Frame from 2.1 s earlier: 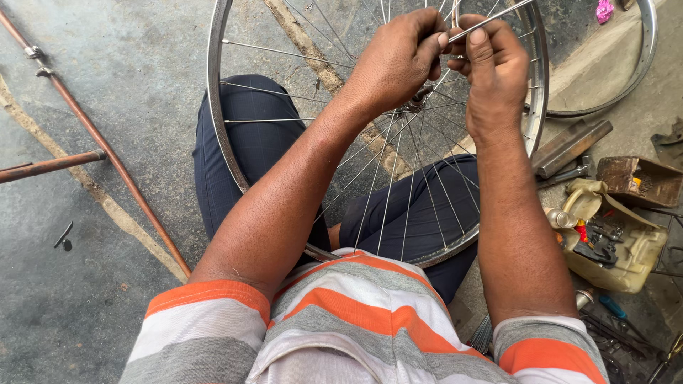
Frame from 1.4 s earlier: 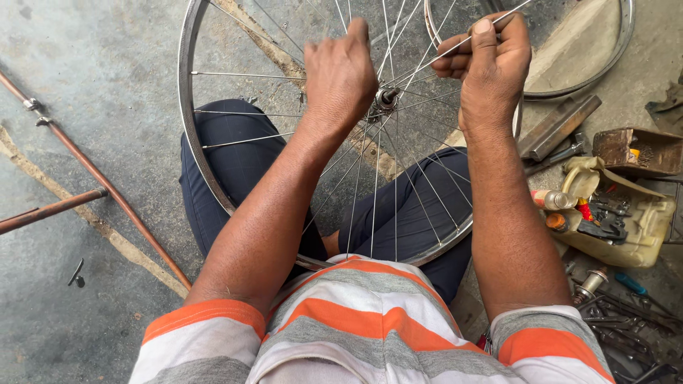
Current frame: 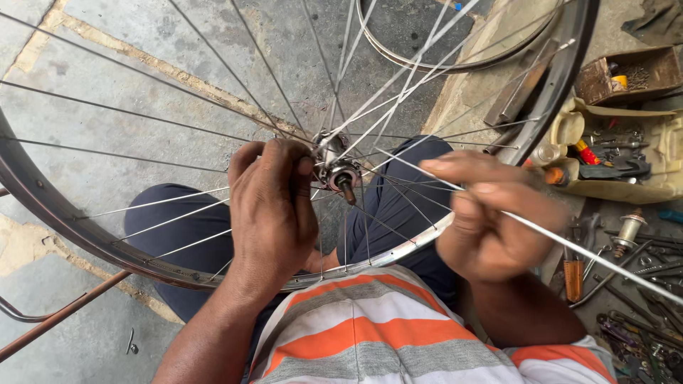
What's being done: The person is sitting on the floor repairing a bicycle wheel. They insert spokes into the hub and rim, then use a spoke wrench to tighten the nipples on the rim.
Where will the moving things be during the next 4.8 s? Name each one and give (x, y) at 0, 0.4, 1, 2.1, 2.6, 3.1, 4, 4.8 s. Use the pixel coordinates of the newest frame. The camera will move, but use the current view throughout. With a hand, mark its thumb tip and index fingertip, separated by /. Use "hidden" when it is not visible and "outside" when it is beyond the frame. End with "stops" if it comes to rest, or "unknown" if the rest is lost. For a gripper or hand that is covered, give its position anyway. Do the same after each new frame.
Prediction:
bicycle wheel with rusty rim: (331, 158) (317, 163) (317, 164) (304, 170) (303, 172) (303, 170) (252, 150) (215, 140)
silver wire spoke: (523, 221) (459, 237) (458, 234) (440, 212) (355, 196) hidden hidden hidden
left hand: (302, 162)/(308, 163) (284, 168)/(286, 171) (288, 171)/(291, 172) (343, 219)/(283, 137) (342, 215)/(280, 136) (339, 216)/(283, 137) (239, 190)/(195, 127) (228, 197)/(167, 162)
right hand: (457, 199)/(487, 180) (371, 188)/(389, 178) (367, 185)/(382, 174) (357, 181)/(364, 167) (332, 172)/(320, 150) (426, 102)/(431, 77) (444, 88)/(458, 78) (283, 169)/(283, 148)

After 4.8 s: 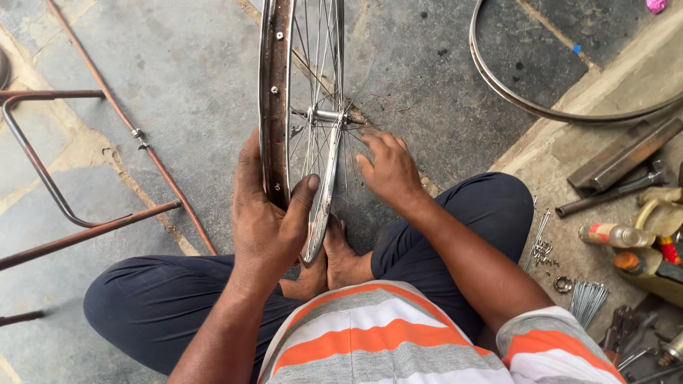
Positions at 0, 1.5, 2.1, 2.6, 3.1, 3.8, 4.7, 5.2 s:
bicycle wheel with rusty rim: (318, 117) (318, 94) (317, 126) (328, 120) (347, 138) (356, 146) (351, 145) (362, 140)
left hand: (312, 179)/(266, 127) (322, 177)/(259, 142) (320, 168)/(251, 110) (329, 151)/(275, 82) (353, 127)/(299, 64) (361, 131)/(304, 64) (369, 162)/(322, 104) (365, 216)/(323, 172)
right hand: (357, 156)/(363, 134) (343, 126)/(352, 116) (354, 72)/(348, 77) (354, 97)/(376, 66) (373, 108)/(380, 105) (347, 110)/(356, 79) (359, 67)/(366, 60) (364, 93)/(367, 81)

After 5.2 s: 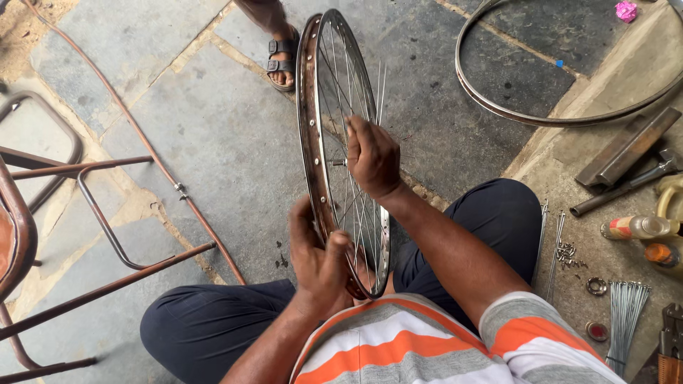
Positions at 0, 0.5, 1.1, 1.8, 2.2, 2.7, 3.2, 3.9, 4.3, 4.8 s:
bicycle wheel with rusty rim: (344, 160) (337, 171) (342, 165) (322, 179) (316, 183) (317, 173) (333, 161) (384, 153) (393, 151) (325, 157)
left hand: (345, 221)/(306, 185) (293, 90)/(302, 97) (301, 95)/(319, 100) (315, 132)/(335, 137) (304, 135)/(325, 142) (297, 132)/(317, 135) (300, 139)/(321, 138) (305, 148)/(313, 136) (322, 162)/(310, 126) (320, 153)/(316, 128)
right hand: (347, 123)/(348, 113) (340, 159)/(340, 125) (363, 164)/(379, 166) (403, 158)/(413, 143) (362, 249)/(379, 116) unknown

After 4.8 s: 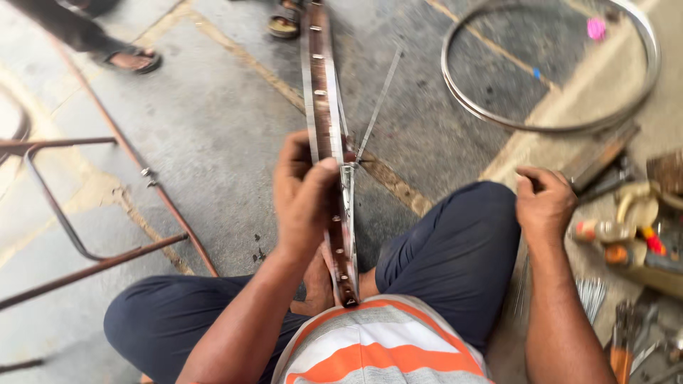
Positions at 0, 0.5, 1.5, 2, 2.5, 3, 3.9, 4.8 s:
bicycle wheel with rusty rim: (335, 165) (304, 167) (304, 175) (314, 180) (318, 194) (315, 188) (309, 180) (311, 182)
left hand: (331, 161)/(326, 136) (312, 162)/(309, 132) (305, 145)/(321, 130) (323, 134)/(330, 131) (318, 144)/(325, 139) (318, 145)/(333, 129) (311, 141)/(324, 125) (312, 143)/(326, 125)
right hand: (525, 178)/(522, 171) (306, 132)/(313, 122) (301, 137)/(308, 125) (301, 145)/(309, 129) (306, 152)/(316, 136) (316, 156)/(301, 139) (304, 158)/(302, 131) (300, 159)/(290, 132)

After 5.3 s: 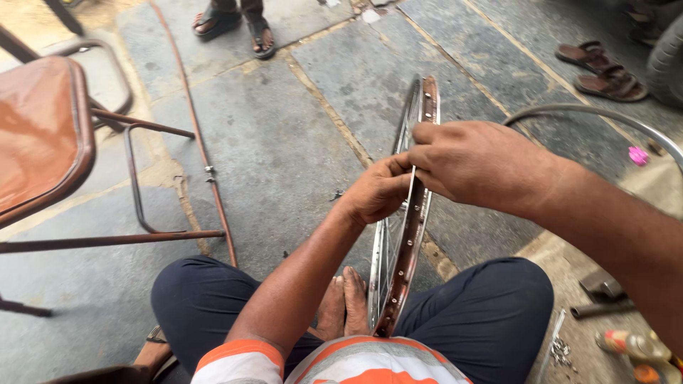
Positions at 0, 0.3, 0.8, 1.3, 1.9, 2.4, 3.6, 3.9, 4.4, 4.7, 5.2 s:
bicycle wheel with rusty rim: (406, 208) (395, 209) (396, 206) (394, 198) (398, 194) (423, 184) (422, 186) (414, 184) (409, 185) (421, 182) (397, 177)
round metal spoke wrench: (576, 372) (576, 372) (576, 372) (576, 372) (576, 372) hidden (577, 298) (495, 208) (469, 174) (463, 171) (409, 163)
left hand: (418, 176)/(429, 166) (413, 178)/(423, 166) (412, 171)/(424, 159) (396, 173)/(404, 164) (395, 171)/(405, 165) (399, 163)/(401, 156) (413, 166)/(418, 159) (407, 165)/(414, 156) (403, 168)/(409, 163) (401, 149)/(417, 157) (381, 133)/(376, 132)
right hand: (410, 178)/(406, 161) (412, 183)/(416, 164) (413, 181)/(404, 159) (411, 172)/(399, 156) (407, 167)/(405, 156) (473, 179)/(482, 154) (561, 301)/(568, 296) (473, 223)/(486, 213) (438, 191)/(459, 179) (434, 189)/(451, 177) (389, 177)/(401, 167)

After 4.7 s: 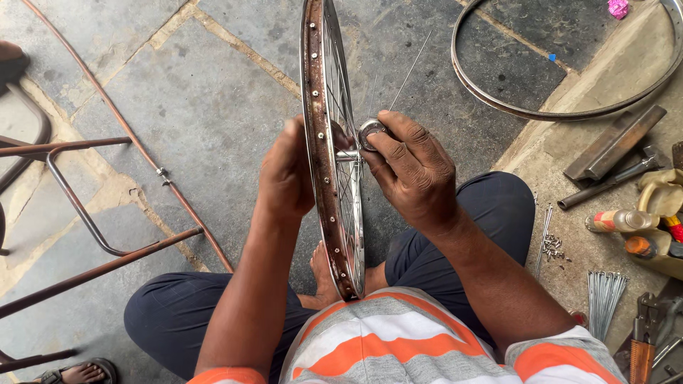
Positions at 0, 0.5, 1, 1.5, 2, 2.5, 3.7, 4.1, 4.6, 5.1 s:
bicycle wheel with rusty rim: (337, 156) (316, 153) (310, 157) (323, 152) (327, 157) (324, 155) (339, 151) (319, 152) (322, 158) (327, 164)
round metal spoke wrench: (372, 134) (320, 134) (294, 139) (291, 128) (305, 154) (305, 155) hidden hidden hidden (532, 283)
left hand: (297, 126)/(325, 126) (273, 111)/(275, 107) (260, 124)/(261, 103) (268, 138)/(273, 115) (279, 138)/(278, 114) (278, 138)/(280, 115) (296, 135)/(288, 136) (310, 133)/(295, 132) (320, 145)/(303, 132) (327, 153)/(313, 131)
right hand: (360, 155)/(372, 138) (312, 154)/(319, 139) (298, 160)/(298, 141) (290, 140)/(281, 134) (279, 161)/(289, 146) (280, 165)/(288, 145) (559, 202)/(571, 200) (550, 196)/(560, 198) (339, 132)/(344, 127) (335, 125)/(332, 115)

